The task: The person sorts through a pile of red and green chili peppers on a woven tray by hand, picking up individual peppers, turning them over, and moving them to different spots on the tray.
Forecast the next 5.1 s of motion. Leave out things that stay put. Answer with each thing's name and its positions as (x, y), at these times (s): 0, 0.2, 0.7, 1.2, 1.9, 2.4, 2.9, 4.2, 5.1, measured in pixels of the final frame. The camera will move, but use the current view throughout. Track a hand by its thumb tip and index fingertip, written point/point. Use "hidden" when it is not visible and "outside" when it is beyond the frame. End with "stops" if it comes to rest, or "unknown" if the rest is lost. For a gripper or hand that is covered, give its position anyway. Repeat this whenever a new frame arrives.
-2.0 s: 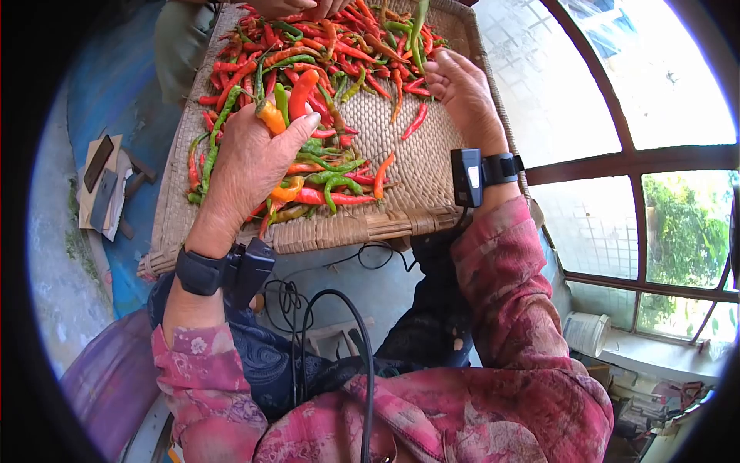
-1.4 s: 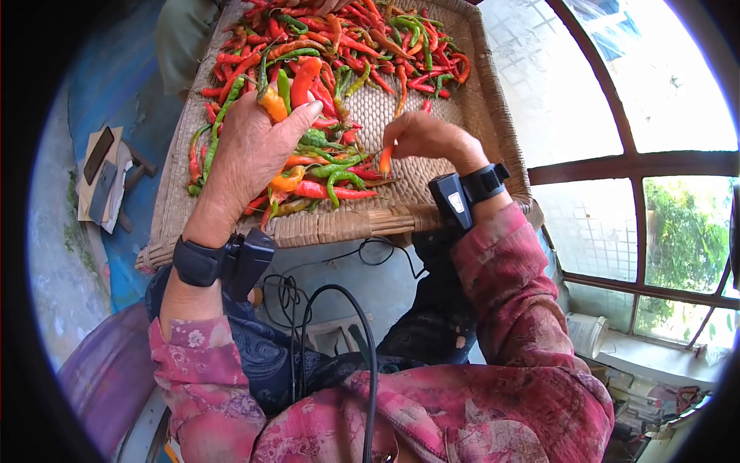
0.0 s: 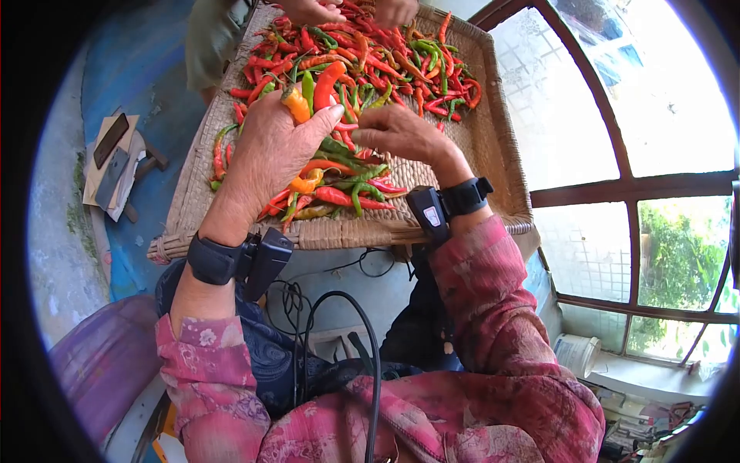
bunch of orange and green chili peppers: (299, 102) (314, 110) (331, 125) (313, 112) (305, 106) (318, 113) (309, 104) (281, 94) hidden
thick red chili pepper: (327, 84) (352, 98) (353, 117) (337, 103) (332, 94) (356, 104) (414, 69) hidden hidden
left hand: (337, 111)/(325, 107) (346, 122)/(337, 109) (358, 138)/(341, 118) (349, 122)/(328, 119) (343, 112)/(331, 105) (358, 120)/(349, 109) (354, 115)/(346, 118) (336, 81)/(330, 88) (350, 109)/(342, 113)
right hand: (354, 137)/(368, 139) (347, 139)/(351, 139) (352, 157)/(350, 146) (469, 69)/(477, 63) (369, 153)/(374, 157) (349, 135)/(349, 136) (450, 68)/(437, 72) (416, 85)/(398, 94) (358, 120)/(364, 138)

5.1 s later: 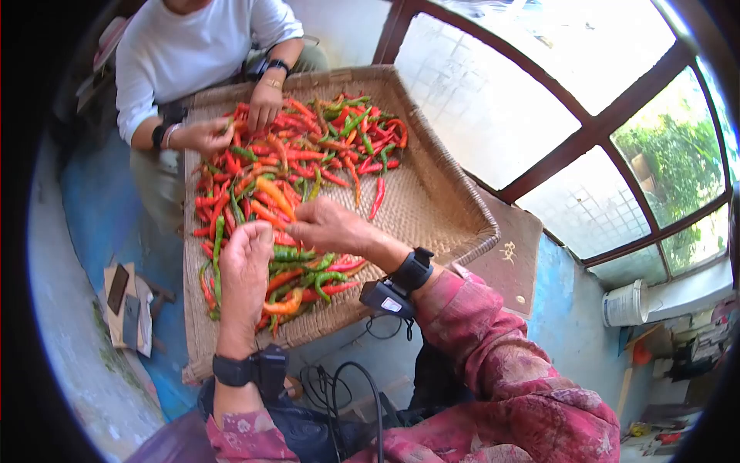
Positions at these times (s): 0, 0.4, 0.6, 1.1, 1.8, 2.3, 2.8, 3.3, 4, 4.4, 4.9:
stout orange-red chili pepper: hidden hidden hidden hidden hidden hidden hidden (266, 211) (279, 283) (266, 282) (249, 269)
long red chili pepper: hidden hidden hidden hidden hidden hidden hidden hidden (294, 266) (277, 260) (268, 240)
left hand: (268, 231)/(270, 231) (269, 236)/(274, 237) (246, 227)/(254, 229) (239, 223)/(250, 230) (178, 226)/(186, 221) (202, 253)/(197, 250) (221, 188)/(215, 194) (275, 226)/(270, 197) (276, 274)/(291, 251) (267, 268)/(273, 247) (271, 255)/(263, 239)
right hand: (286, 228)/(302, 238) (293, 186)/(288, 182) (264, 293)/(269, 287) (290, 325)/(286, 310) (326, 169)/(316, 172) (347, 178)/(338, 182) (373, 166)/(361, 167) (361, 157)/(351, 157) (330, 260)/(317, 249) (301, 265)/(296, 248) (290, 231)/(294, 225)

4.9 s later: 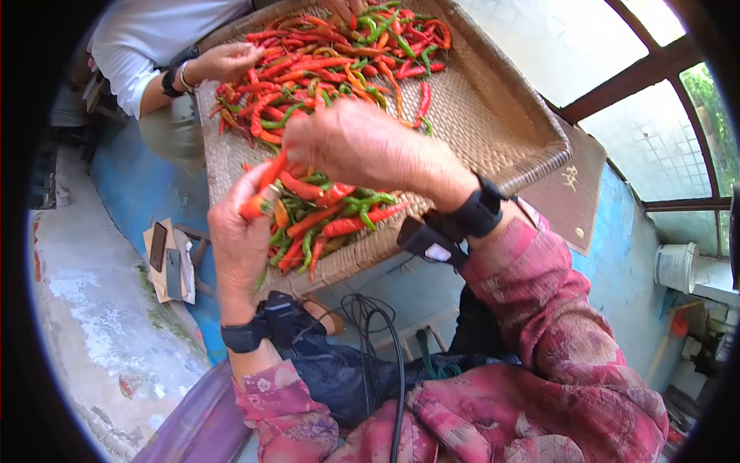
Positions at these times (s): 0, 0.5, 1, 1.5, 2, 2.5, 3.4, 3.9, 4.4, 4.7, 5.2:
stout orange-red chili pepper: (254, 207) (217, 182) (248, 181) (308, 187) (278, 135) hidden hidden hidden hidden hidden hidden
long red chili pepper: (274, 170) (287, 162) (291, 92) hidden hidden hidden hidden hidden hidden hidden hidden
yellow-orange chili pepper: (281, 214) (281, 214) (281, 214) (281, 214) (281, 214) (281, 214) (281, 214) (274, 190) (256, 183) (308, 42) (324, 44)
curved light green chili pepper: hidden hidden hidden hidden hidden hidden (277, 151) (277, 151) (277, 151) (277, 151) (298, 158)
left hand: (277, 188)/(270, 169) (204, 171)/(229, 159) (246, 181)/(256, 161) (298, 191)/(303, 183) (248, 169)/(257, 163) (283, 173)/(277, 163) (234, 171)/(235, 177) (280, 195)/(268, 184) (224, 181)/(235, 176) (258, 166)/(252, 152) (284, 167)/(285, 154)
right hand: (297, 155)/(304, 147) (324, 147)/(327, 142) (340, 56)/(329, 61) (295, 173)/(295, 161) (320, 120)/(313, 104) (308, 166)/(297, 147) (329, 67)/(317, 83) (293, 148)/(294, 147) (276, 198)/(288, 190) (315, 63)/(307, 65) (314, 144)/(317, 133)

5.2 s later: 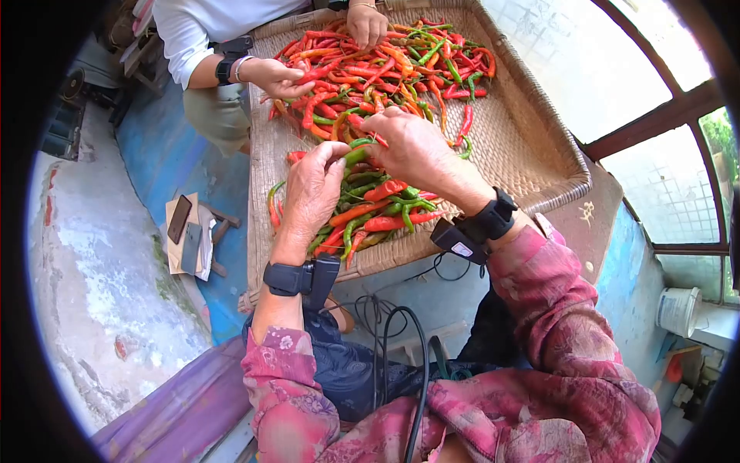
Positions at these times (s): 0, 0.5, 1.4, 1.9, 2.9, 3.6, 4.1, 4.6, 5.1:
curved light green chili pepper: (356, 154) (369, 92) hidden hidden hidden hidden hidden hidden hidden
light green chili pepper: hidden hidden (353, 78) (400, 78) hidden hidden hidden hidden hidden
thin red chili pepper with green end: (273, 206) hidden hidden hidden (280, 194) (285, 211) (265, 174) (279, 161) (297, 155)
bent green chili pepper: hidden hidden hidden hidden hidden (313, 218) (313, 190) (323, 187) (394, 37)
left hand: (341, 160)/(342, 149) (276, 142)/(279, 130) (290, 198)/(287, 184) (306, 167)/(303, 141) (275, 206)/(268, 187) (288, 227)/(278, 209) (287, 194)/(282, 187) (310, 183)/(302, 174) (312, 162)/(321, 156)
right hand: (373, 144)/(376, 135) (393, 100)/(393, 101) (392, 63)/(376, 76) (323, 199)/(327, 185) (336, 165)/(333, 154) (345, 180)/(337, 170) (347, 182)/(336, 159) (353, 190)/(350, 183) (373, 96)/(374, 91)

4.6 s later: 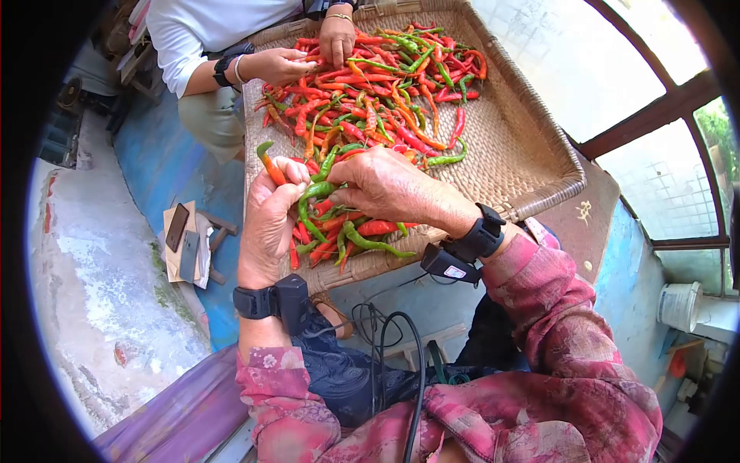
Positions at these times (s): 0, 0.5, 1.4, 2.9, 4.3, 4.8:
thin red chili pepper with green end: (272, 168) (289, 161) hidden hidden hidden hidden
bent green chili pepper: (314, 192) (382, 42) hidden hidden hidden hidden
long dark green chili pepper: hidden hidden hidden hidden (417, 114) (394, 111)
left hand: (302, 188)/(294, 180) (304, 168)/(313, 162) (334, 205)/(327, 185) (310, 154)/(293, 133) (290, 174)/(282, 160) (375, 190)/(355, 131)
right hand: (344, 195)/(342, 188) (362, 101)/(363, 96) (364, 135)/(359, 128) (334, 145)/(331, 122) (410, 151)/(412, 143) (386, 144)/(394, 152)

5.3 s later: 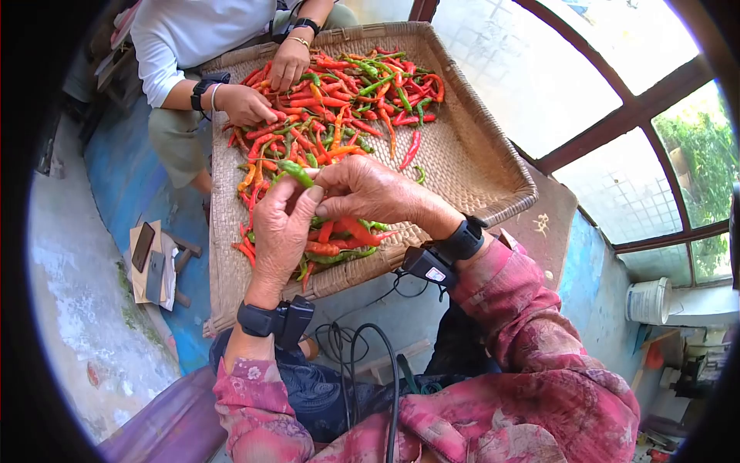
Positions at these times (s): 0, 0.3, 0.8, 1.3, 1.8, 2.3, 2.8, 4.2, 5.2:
long dark green chili pepper: (297, 174) (290, 160) (334, 168) hidden hidden hidden hidden hidden hidden
slim red chili pepper: hidden hidden hidden hidden (353, 154) (333, 151) (298, 187) (275, 206) (260, 197)
left hand: (317, 186)/(313, 170) (297, 181)/(304, 180) (319, 186)/(314, 179) (329, 208)/(328, 181) (277, 233)/(285, 215) (268, 219)/(266, 201) (315, 190)/(305, 163) (297, 185)/(305, 190) (278, 179)/(283, 183)
right hand: (317, 211)/(325, 203) (403, 70)/(398, 66) (336, 137)/(342, 154) (352, 127)/(354, 113) (366, 166)/(367, 153) (355, 157)/(346, 146) (320, 201)/(313, 185) (404, 152)/(411, 149) (366, 154)/(336, 128)

